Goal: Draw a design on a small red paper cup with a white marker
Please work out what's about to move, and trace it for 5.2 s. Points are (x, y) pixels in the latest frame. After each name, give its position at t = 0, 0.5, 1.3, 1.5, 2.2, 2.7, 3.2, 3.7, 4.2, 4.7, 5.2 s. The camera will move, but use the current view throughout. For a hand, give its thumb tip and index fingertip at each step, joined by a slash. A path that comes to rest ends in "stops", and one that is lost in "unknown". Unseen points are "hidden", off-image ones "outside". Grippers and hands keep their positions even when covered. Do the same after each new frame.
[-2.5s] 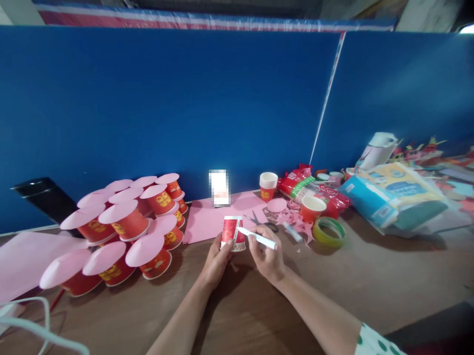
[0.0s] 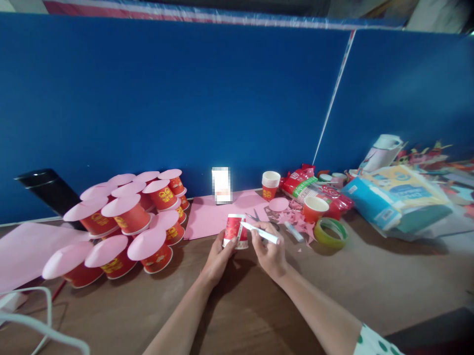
left hand: (235, 238)/(236, 228) (235, 238)/(235, 228) (236, 237)/(231, 227) (237, 237)/(231, 227) (242, 241)/(232, 226) (244, 244)/(234, 226) (243, 244)/(234, 226) (244, 246)/(234, 227) (243, 245)/(233, 226) (243, 246)/(234, 227) (235, 235)/(228, 225)

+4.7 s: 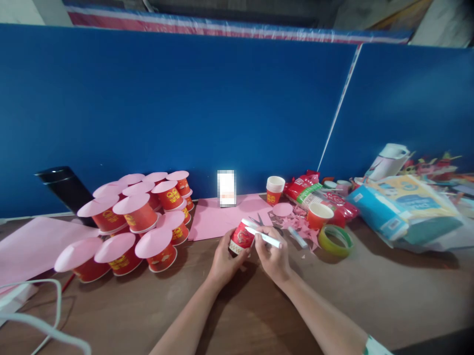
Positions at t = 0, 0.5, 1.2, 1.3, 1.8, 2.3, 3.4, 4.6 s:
small red paper cup: (242, 237) (236, 230) stops
white marker: (263, 236) (263, 239) (255, 243) (255, 243) (255, 243) (256, 243) (264, 236) (257, 242)
left hand: (247, 249)/(238, 230) (240, 238)/(232, 228) (237, 238)/(234, 229) (238, 238)/(234, 229) (238, 238)/(234, 229) (236, 238)/(232, 228) (226, 232)/(233, 230) (230, 235)/(235, 231)
right hand: (259, 234)/(256, 234) (259, 237)/(256, 237) (251, 242)/(244, 232) (252, 242)/(245, 232) (252, 241)/(244, 233) (254, 241)/(246, 236) (260, 235)/(255, 232) (254, 241)/(249, 239)

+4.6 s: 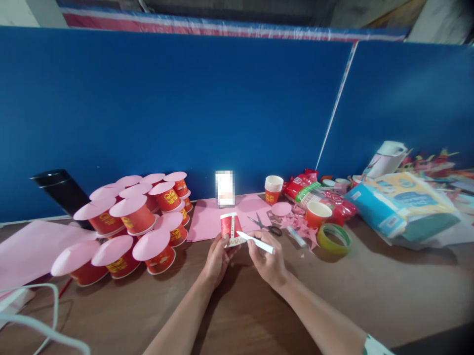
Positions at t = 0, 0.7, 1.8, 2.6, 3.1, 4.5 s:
right hand: (252, 241)/(247, 239) (251, 240)/(247, 238) (252, 240)/(247, 237) (253, 234)/(248, 225) (250, 236)/(245, 225) (254, 233)/(250, 223)

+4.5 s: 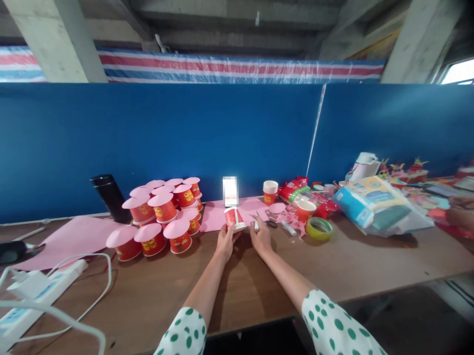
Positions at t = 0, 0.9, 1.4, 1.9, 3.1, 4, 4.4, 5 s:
small red paper cup: (234, 219) (240, 219) (240, 218) (244, 216) (233, 216) (237, 219) stops

